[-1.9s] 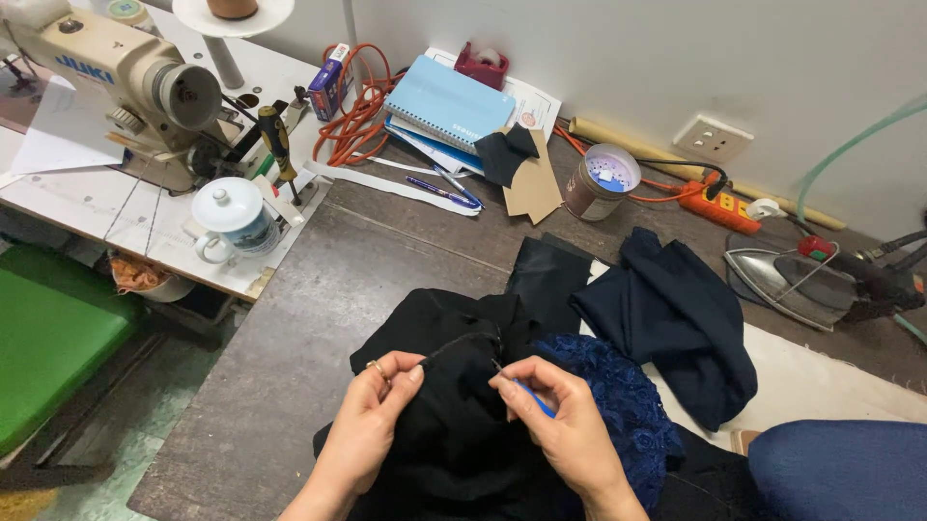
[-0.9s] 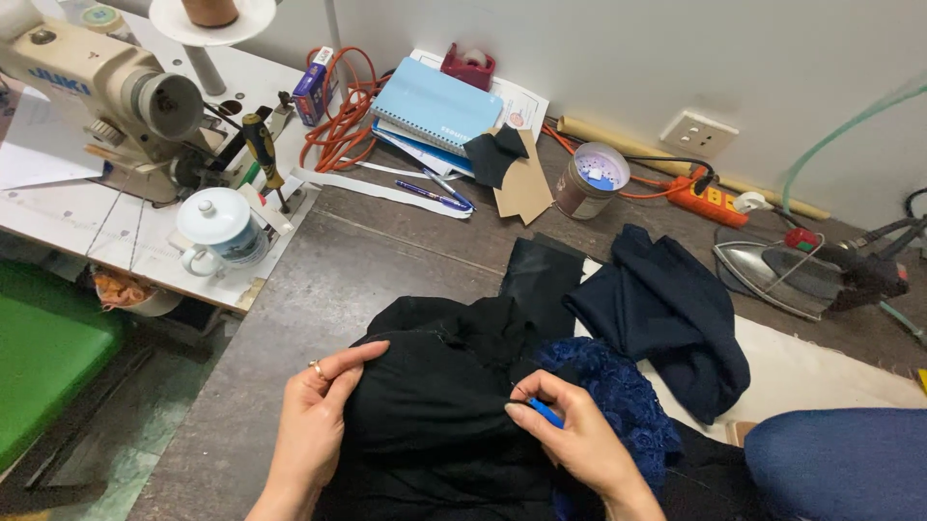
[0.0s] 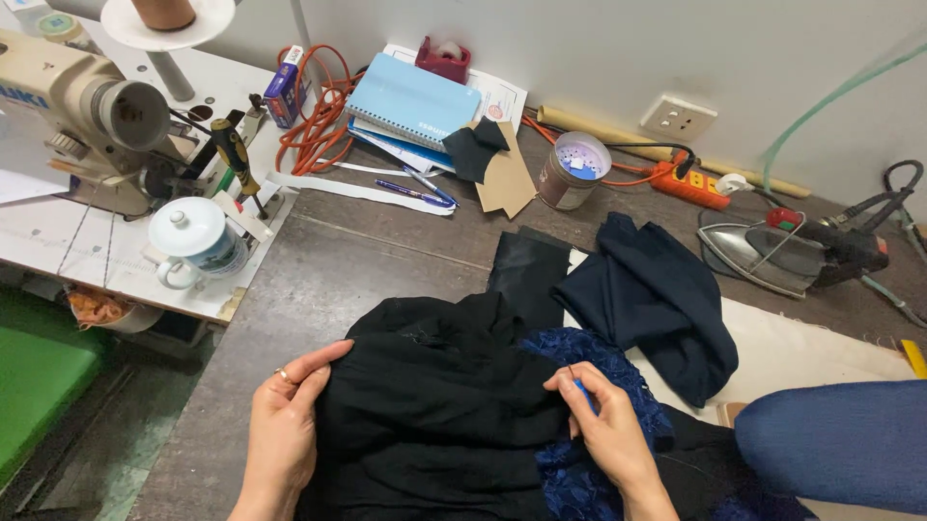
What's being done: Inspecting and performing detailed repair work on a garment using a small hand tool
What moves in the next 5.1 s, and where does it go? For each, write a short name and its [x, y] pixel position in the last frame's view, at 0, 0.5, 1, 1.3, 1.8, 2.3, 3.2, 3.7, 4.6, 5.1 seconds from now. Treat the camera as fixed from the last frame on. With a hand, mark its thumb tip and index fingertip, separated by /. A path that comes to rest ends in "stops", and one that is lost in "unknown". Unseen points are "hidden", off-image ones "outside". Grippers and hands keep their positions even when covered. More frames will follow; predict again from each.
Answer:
black garment with blue lace: [471, 420] [483, 420] [494, 422] [482, 418] [482, 420] [478, 418] [488, 408] [494, 412] [501, 413] [476, 409]
blue-handled seam ripper: [581, 389] [667, 415] [672, 439] [674, 441] [657, 476] outside [605, 498] [600, 477] hidden hidden
left hand: [330, 369]/[347, 345] [324, 366]/[339, 343] [296, 356]/[304, 333] [278, 358]/[283, 333] [277, 362]/[282, 337] [255, 368]/[256, 341] [494, 458]/[493, 421] [365, 433]/[402, 399] [488, 318]/[489, 296] [462, 511]/[475, 500]
right hand: [562, 377]/[546, 395] [632, 397]/[634, 391] [639, 422]/[638, 436] [648, 417]/[627, 435] [612, 470]/[620, 480] outside/[562, 509] [474, 498]/[481, 488] [563, 458]/[585, 484] [631, 436]/[626, 493] [533, 452]/[532, 474]

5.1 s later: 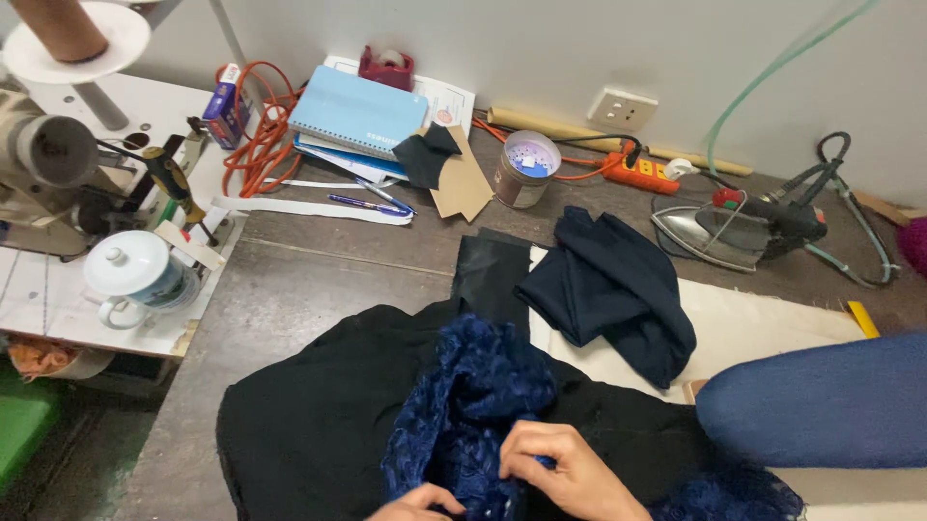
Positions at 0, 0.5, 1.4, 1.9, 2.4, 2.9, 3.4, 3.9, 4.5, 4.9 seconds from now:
black garment with blue lace: [449, 420] [452, 425] [453, 402] [448, 404] [505, 390] [540, 368] [436, 411] [439, 411] [429, 408] [431, 409]
blue-handled seam ripper: hidden [581, 364] [694, 400] [651, 395] hidden hidden hidden [699, 410] [668, 423] [663, 435]
left hand: outside/[459, 510] [414, 475]/[415, 474] [326, 315]/[285, 255] [370, 500]/[367, 423] [429, 432]/[355, 339] [225, 315]/[230, 247] [291, 381]/[288, 356] [320, 394]/[331, 375] [294, 381]/[286, 348] [385, 441]/[370, 429]
right hand: [502, 459]/[504, 481] [537, 352]/[557, 388] [658, 372]/[648, 377] [615, 379]/[602, 368] [794, 323]/[766, 306] outside/[911, 364] [663, 427]/[690, 467] [670, 381]/[659, 399] [647, 401]/[631, 401] [621, 423]/[630, 432]

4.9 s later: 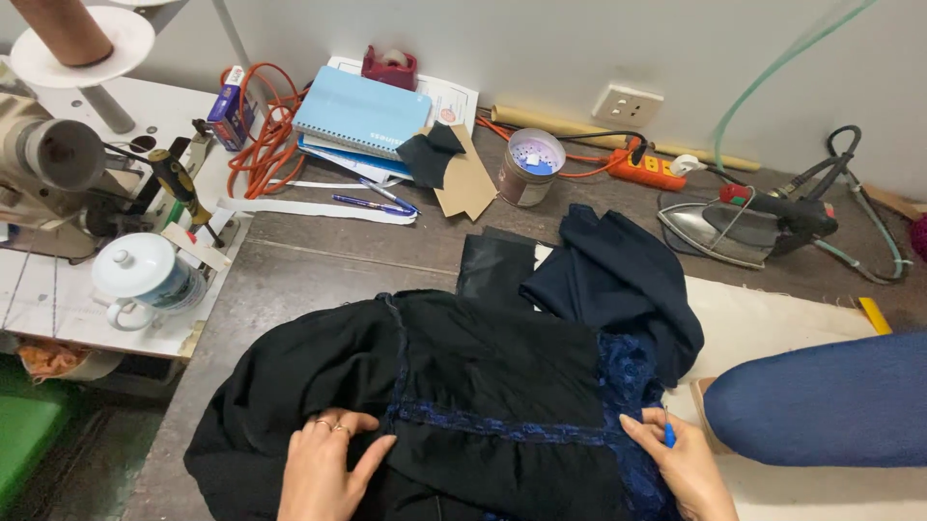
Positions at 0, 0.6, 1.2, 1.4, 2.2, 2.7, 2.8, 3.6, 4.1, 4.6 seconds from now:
blue-handled seam ripper: [668, 431] [683, 389] [669, 425] [665, 439] [685, 434] [686, 435] [687, 434] [679, 408] [530, 373] [527, 387]
left hand: [389, 440]/[373, 429] [360, 364]/[362, 385] [368, 397]/[371, 406] [381, 432]/[370, 410] [367, 457]/[378, 407] [363, 461]/[379, 409] [361, 463]/[379, 408] [349, 519]/outside [360, 390]/[360, 394] [392, 367]/[382, 369]
right hand: [625, 420]/[635, 429] [644, 372]/[661, 382] [623, 414]/[631, 423] [621, 427]/[638, 435] [660, 407]/[659, 416] [657, 408]/[654, 416] [656, 408]/[654, 417] [656, 381]/[636, 388] [500, 377]/[501, 365] [510, 396]/[506, 383]

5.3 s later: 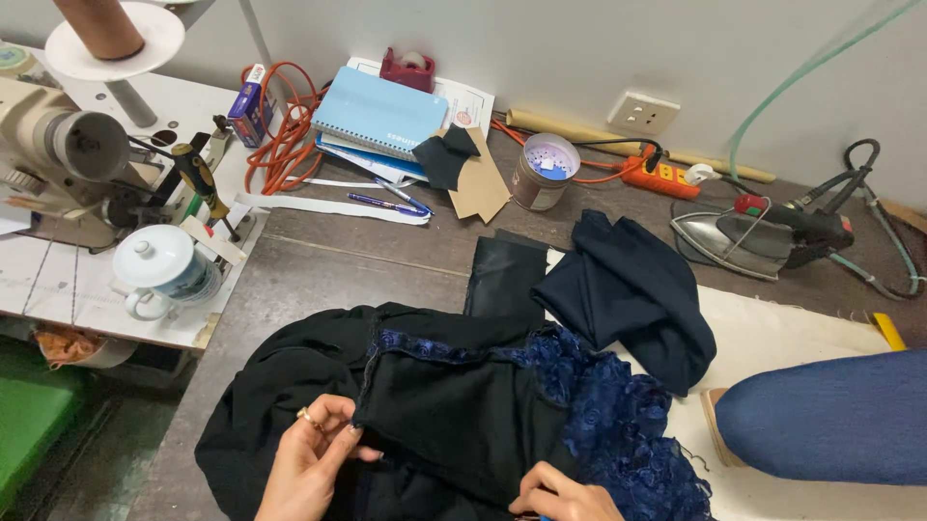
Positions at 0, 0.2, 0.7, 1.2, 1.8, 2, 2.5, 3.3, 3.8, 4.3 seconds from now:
black garment with blue lace: [449, 417] [449, 418] [440, 423] [440, 408] [465, 404] [458, 413] [438, 424] [428, 438] [446, 427] [467, 428]
blue-handled seam ripper: [542, 517] [547, 495] [487, 408] [550, 315] [604, 327] [634, 389] [529, 407] [677, 451] [574, 396] [573, 400]
left hand: [357, 424]/[362, 421] [360, 427]/[365, 417] [389, 427]/[403, 403] [378, 470]/[378, 479] [363, 441]/[364, 412] [256, 442]/[274, 414] [265, 373]/[281, 372] [208, 401]/[234, 419] [317, 341]/[331, 361] [411, 400]/[412, 401]
right hand: [514, 507]/outside [509, 491]/[525, 492] [448, 418]/[425, 376] [517, 309]/[506, 311] [569, 325]/[563, 328] [577, 396]/[575, 394] [492, 408]/[481, 417] [635, 440]/[626, 447] [541, 387]/[533, 394] [537, 389]/[535, 405]

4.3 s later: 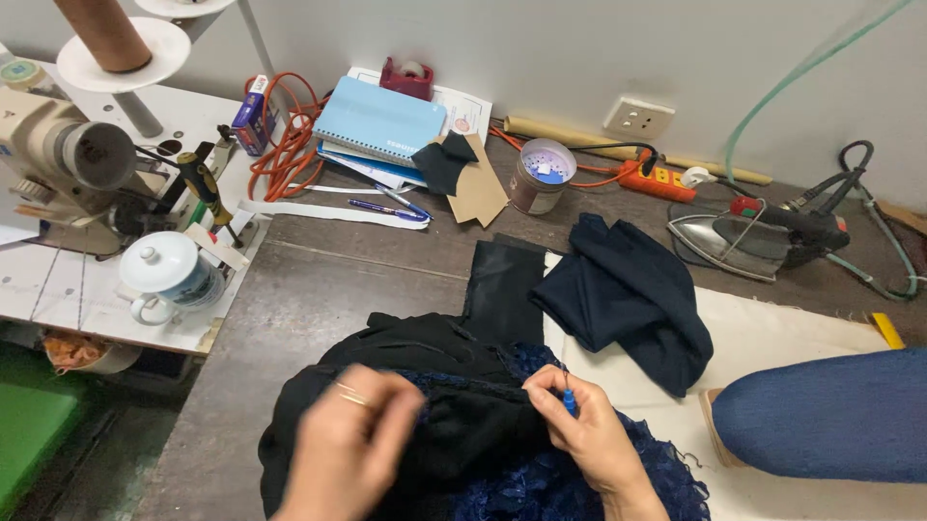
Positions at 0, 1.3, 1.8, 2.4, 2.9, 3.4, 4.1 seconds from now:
blue-handled seam ripper: [568, 398] [534, 453] [509, 445] [504, 445] [513, 455] [512, 452] [500, 440]
left hand: [407, 398]/[408, 399] [446, 406]/[454, 405] stops
right hand: [532, 388]/[531, 403] [498, 425]/[480, 394] [487, 430]/[464, 399] [482, 431]/[463, 404] [479, 430]/[461, 407] stops

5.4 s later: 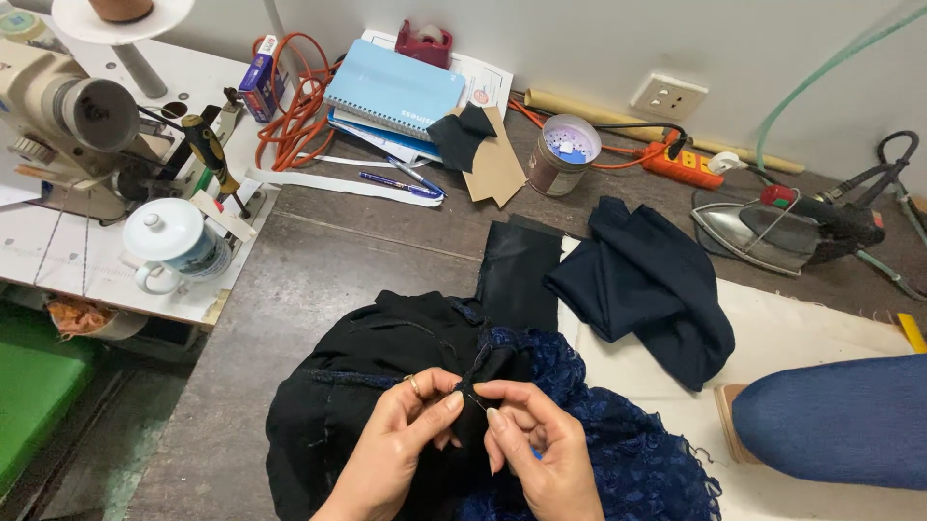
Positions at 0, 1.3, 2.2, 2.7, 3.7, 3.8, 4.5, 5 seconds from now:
blue-handled seam ripper: [514, 431] hidden [520, 402] [513, 417] [525, 388] [524, 394] [517, 441] [505, 428]
left hand: [460, 401]/[468, 394] [471, 404]/[478, 403] [476, 408]/[457, 407] [465, 405]/[453, 409] [461, 394]/[441, 428] [461, 394]/[437, 428] [462, 401]/[450, 428] [466, 407]/[465, 423]
right hand: [493, 415]/[475, 391] [483, 401]/[473, 400] [489, 392]/[487, 404] [482, 406]/[476, 400] [525, 390]/[489, 360] [515, 404]/[477, 371] [489, 419]/[467, 378] [500, 412]/[471, 383]

